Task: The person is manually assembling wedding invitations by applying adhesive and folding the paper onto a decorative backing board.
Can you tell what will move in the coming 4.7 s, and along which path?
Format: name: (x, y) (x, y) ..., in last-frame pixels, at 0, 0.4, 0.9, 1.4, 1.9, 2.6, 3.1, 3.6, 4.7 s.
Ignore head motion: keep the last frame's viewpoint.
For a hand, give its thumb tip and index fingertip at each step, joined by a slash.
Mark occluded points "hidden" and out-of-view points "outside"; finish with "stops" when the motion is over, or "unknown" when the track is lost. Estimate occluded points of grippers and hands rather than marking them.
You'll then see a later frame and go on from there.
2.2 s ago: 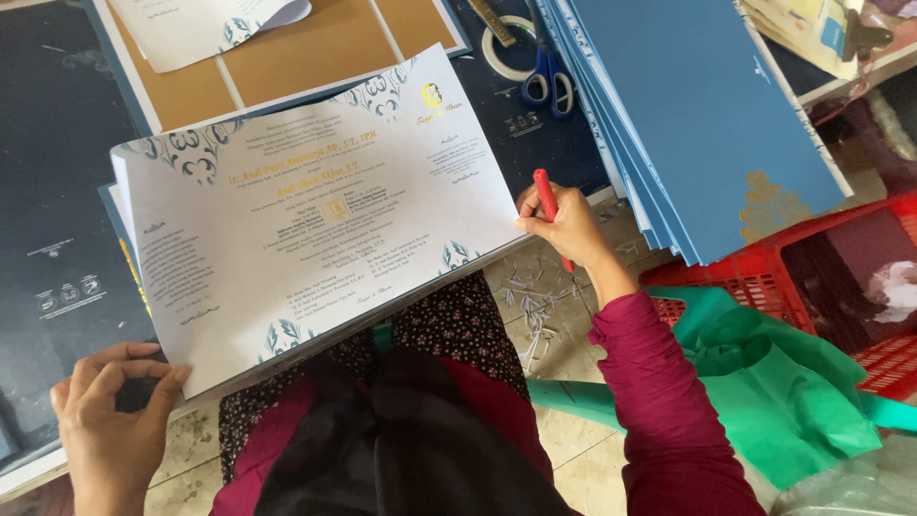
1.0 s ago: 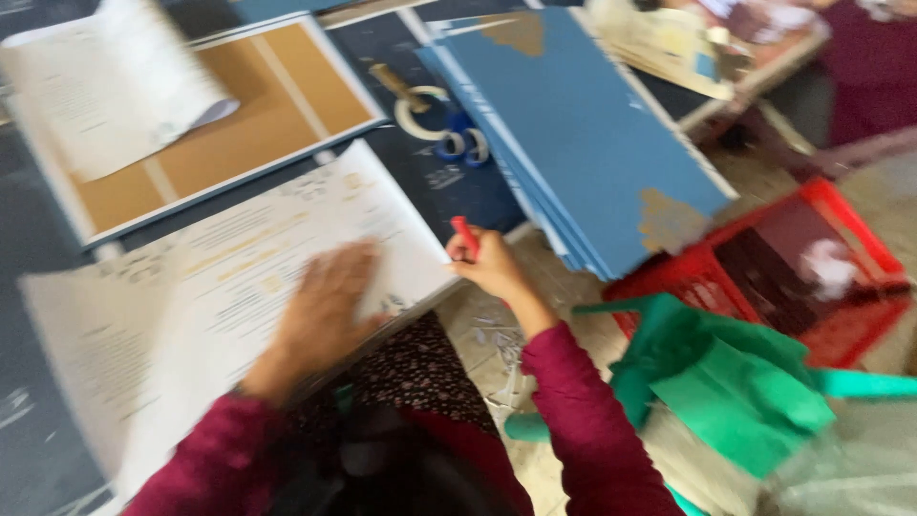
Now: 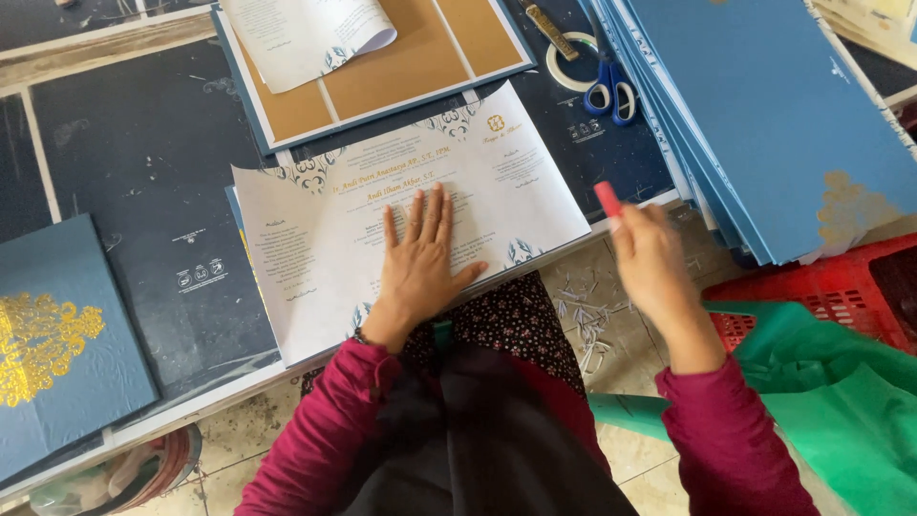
red plastic folding tool: (619, 226) (559, 322) (483, 176) (553, 312) (546, 307) (481, 174) (527, 259) (556, 228) (373, 249)
blue and brown backing board: (405, 229) (405, 229) (405, 229) (405, 229) (405, 229) (405, 229) (405, 229) (398, 227) (374, 234)
left hand: (490, 263)/(453, 199) (513, 266)/(482, 205) (509, 266)/(474, 201) (511, 267)/(469, 202) (513, 268)/(470, 203) (509, 267)/(468, 202) (518, 274)/(471, 205) (299, 296)/(254, 271) (282, 298)/(272, 309)
right hand: (608, 221)/(612, 215) (527, 283)/(521, 254) (455, 129)/(450, 112) (525, 267)/(519, 241) (523, 268)/(516, 241) (457, 136)/(453, 119) (501, 222)/(494, 200) (539, 187)/(535, 166) (336, 208)/(336, 194)

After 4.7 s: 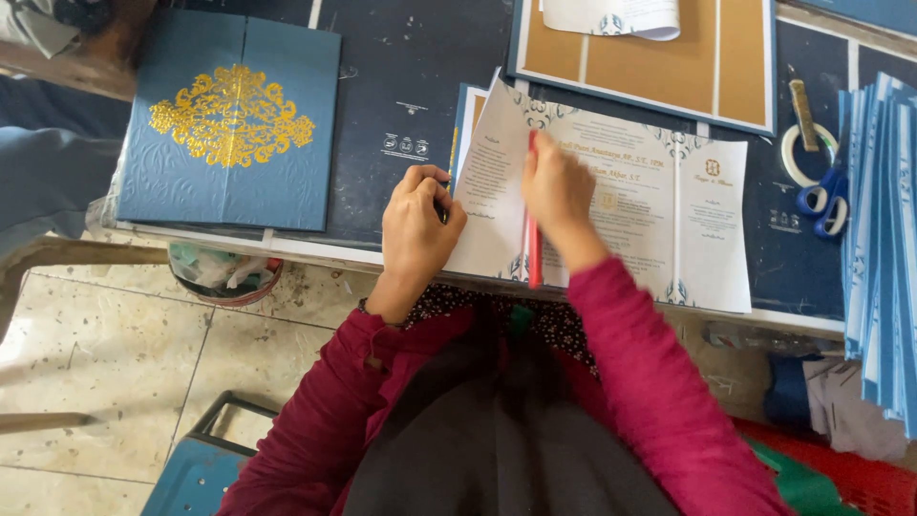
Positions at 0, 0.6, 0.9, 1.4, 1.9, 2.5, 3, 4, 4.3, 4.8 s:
red plastic folding tool: (534, 212) (527, 359) (522, 362) (546, 176) (620, 284) (760, 340) (761, 204) (741, 312) (729, 183) (718, 249)
left hand: (456, 209)/(444, 213) (454, 211)/(445, 217) (453, 212)/(445, 217) (450, 214)/(440, 215) (451, 211)/(444, 212) (423, 196)/(415, 193) (392, 186)/(400, 188) (408, 194)/(413, 194) (412, 190)/(414, 188) (416, 196)/(420, 195)
right hand: (530, 158)/(535, 145) (522, 307)/(528, 277) (521, 308)/(526, 279) (537, 127)/(537, 97) (627, 243)/(627, 209) (737, 320)/(737, 292) (730, 173)/(724, 159) (695, 296)/(681, 277) (686, 162)/(676, 144) (663, 228)/(650, 210)

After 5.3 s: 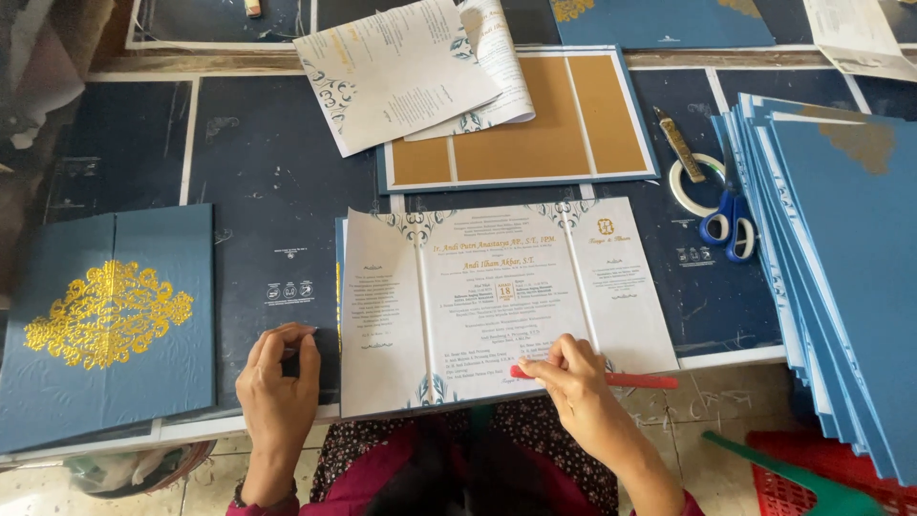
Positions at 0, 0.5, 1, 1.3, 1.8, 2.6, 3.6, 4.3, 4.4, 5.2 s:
red plastic folding tool: (595, 377) (547, 298) (517, 227) (500, 385) (463, 290) (431, 377) (395, 267) (555, 252) (619, 264) (384, 412)
left hand: (303, 340)/(308, 338) (306, 338)/(309, 340) (302, 340)/(306, 342) (307, 344)/(309, 341) (310, 346)/(306, 341) (305, 346)/(303, 337) (342, 364)/(344, 352) (343, 360)/(342, 362) (343, 357)/(341, 362) (326, 331)/(337, 323)
right hand: (537, 373)/(515, 357) (498, 288)/(490, 294) (468, 225)/(458, 219) (448, 388)/(424, 382) (395, 296)/(415, 294) (392, 385)/(357, 390) (378, 235)/(363, 230) (543, 226)/(527, 203) (607, 223)/(602, 203) (349, 414)/(340, 415)

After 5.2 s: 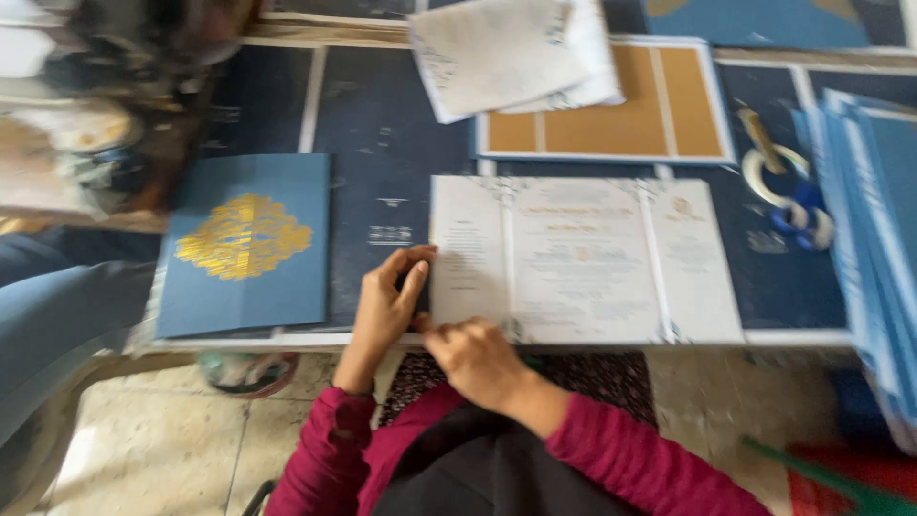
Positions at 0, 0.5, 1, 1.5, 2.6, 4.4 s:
red plastic folding tool: (466, 341) (732, 386) (680, 386) (735, 382) (628, 233) hidden
white printed invitation sheet: (580, 258) (578, 263) (581, 263) (583, 260) (590, 253) outside
blue and brown backing board: (580, 258) (579, 264) (582, 263) (585, 260) (591, 253) outside
left hand: (426, 262)/(434, 257) (499, 292)/(475, 234) (500, 292)/(475, 234) (502, 292)/(475, 233) (480, 276)/(446, 226) (548, 152)/(547, 162)
right hand: (437, 338)/(426, 340) (708, 361)/(717, 331) (653, 355)/(658, 327) (709, 352)/(716, 319) (590, 194)/(578, 181) unknown

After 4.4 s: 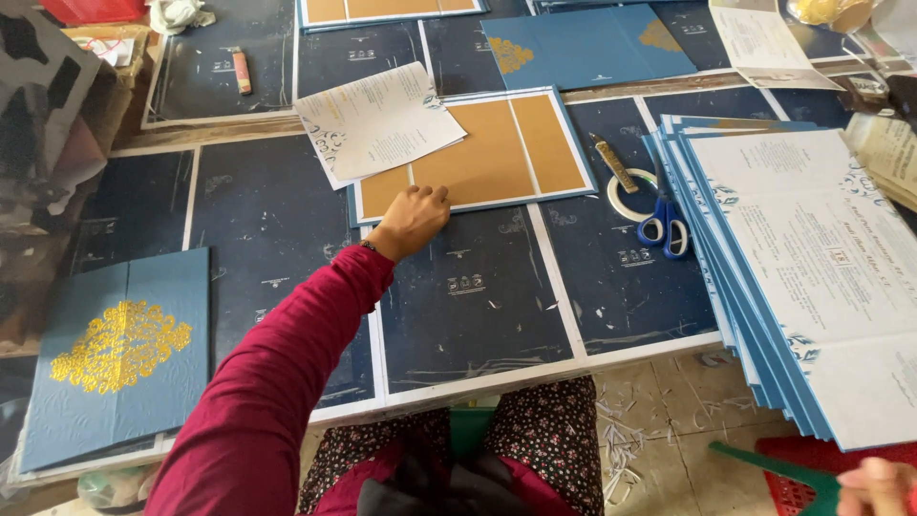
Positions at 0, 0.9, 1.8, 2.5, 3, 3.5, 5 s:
red plastic folding tool: hidden (708, 398) (596, 259) (653, 387) (528, 399) (490, 378) (593, 310)
blue and brown backing board: (470, 155) (471, 303) (470, 314) (467, 299) (470, 293) (465, 292) (463, 299)
left hand: (431, 204)/(433, 213) (442, 391)/(445, 377) (528, 401)/(519, 319) (532, 375)/(517, 305) (422, 406)/(410, 318) (419, 405)/(410, 325) (343, 105)/(345, 83)

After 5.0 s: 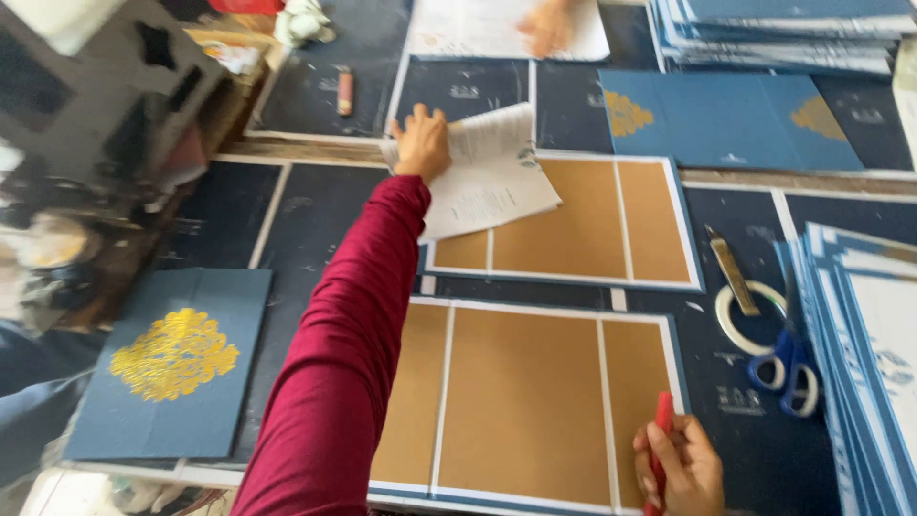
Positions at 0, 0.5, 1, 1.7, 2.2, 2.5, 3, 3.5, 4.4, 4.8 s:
red plastic folding tool: (659, 451) hidden hidden outside (523, 509) outside outside outside outside outside
white printed invitation sheet: (480, 172) (578, 236) (655, 453) (582, 420) outside outside (550, 353) (534, 392) (523, 401) (510, 399)
left hand: (431, 147)/(438, 125) (520, 169)/(547, 170) (651, 360)/(647, 371) (656, 462)/(661, 499) outside (509, 446)/(505, 436) (330, 408)/(323, 410) (345, 450)/(339, 451) stops

